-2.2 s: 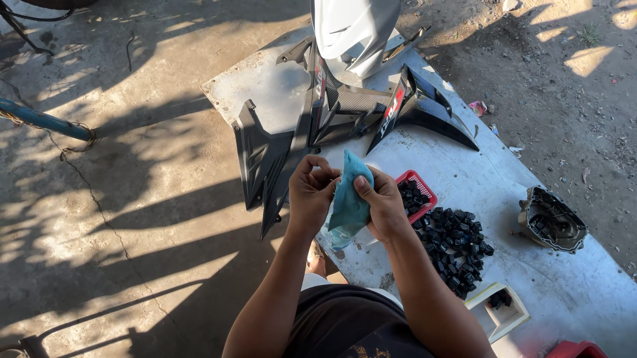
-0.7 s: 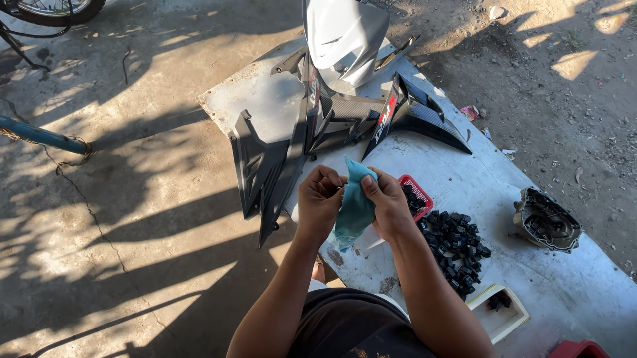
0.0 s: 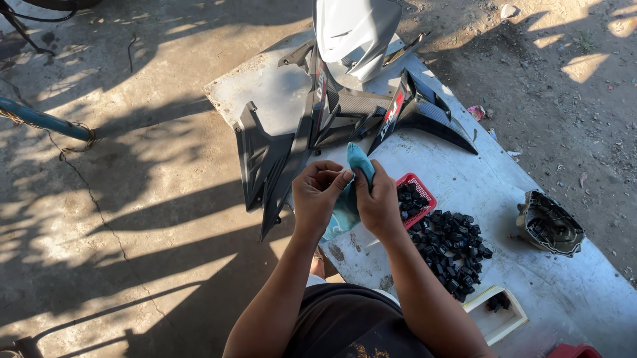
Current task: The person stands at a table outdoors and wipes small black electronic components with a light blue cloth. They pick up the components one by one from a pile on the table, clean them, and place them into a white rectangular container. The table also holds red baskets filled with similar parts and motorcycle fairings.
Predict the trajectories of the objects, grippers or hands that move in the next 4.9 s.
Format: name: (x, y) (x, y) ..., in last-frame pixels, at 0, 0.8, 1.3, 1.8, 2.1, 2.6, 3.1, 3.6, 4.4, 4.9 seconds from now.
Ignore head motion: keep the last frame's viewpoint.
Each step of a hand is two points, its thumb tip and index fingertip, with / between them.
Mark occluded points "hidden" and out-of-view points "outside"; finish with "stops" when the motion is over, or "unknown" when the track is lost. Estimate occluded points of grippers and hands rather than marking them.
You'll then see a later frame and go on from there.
small black electronic component: hidden hidden hidden hidden (351, 166) hidden hidden hidden (348, 186) (336, 179)
left hand: (350, 174)/(339, 171) (354, 176)/(347, 169) (353, 174)/(348, 166) (353, 175)/(350, 166) (346, 166)/(346, 162) (347, 169)/(351, 171) (353, 172)/(363, 168) (346, 183)/(352, 172) (343, 190)/(345, 183) (326, 182)/(331, 174)
right hand: (356, 168)/(355, 182) (358, 165)/(358, 174) (357, 164)/(357, 173) (358, 163)/(359, 177) (350, 173)/(346, 166) (362, 165)/(354, 175) (363, 178)/(362, 184) (367, 178)/(362, 178) (358, 183)/(358, 186) (355, 190)/(358, 187)

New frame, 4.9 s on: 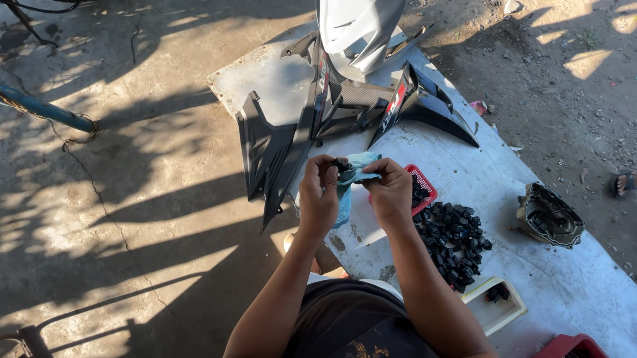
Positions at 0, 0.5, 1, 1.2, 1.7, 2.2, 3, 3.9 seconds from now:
light blue cloth: (349, 178) (354, 178) (353, 194) (351, 198) (343, 175) (339, 179) (341, 193) (337, 162)
left hand: (331, 166)/(336, 159) (346, 173)/(350, 160) (343, 172)/(350, 161) (342, 174)/(346, 163) (334, 172)/(337, 159) (330, 168)/(328, 158) (339, 167)/(340, 161) (338, 172)/(336, 163)
right hand: (360, 176)/(363, 173) (355, 179)/(356, 158) (359, 168)/(356, 192) (354, 166)/(349, 187) (353, 169)/(344, 183) (348, 171)/(337, 182) (350, 166)/(342, 178) (344, 167)/(338, 171)

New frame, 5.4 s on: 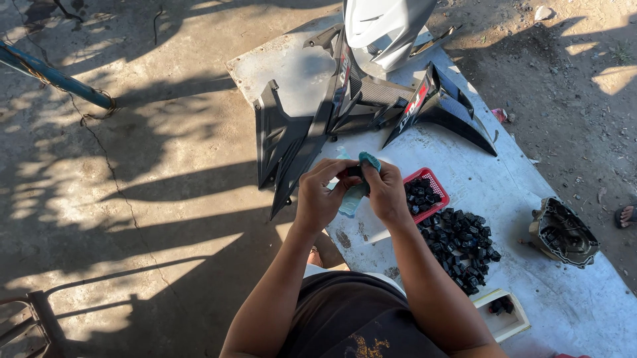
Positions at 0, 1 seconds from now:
small black electronic component: (353, 172) (339, 161)
left hand: (359, 174)/(357, 161) (342, 168)/(335, 157)
right hand: (368, 161)/(356, 177) (362, 162)/(355, 164)

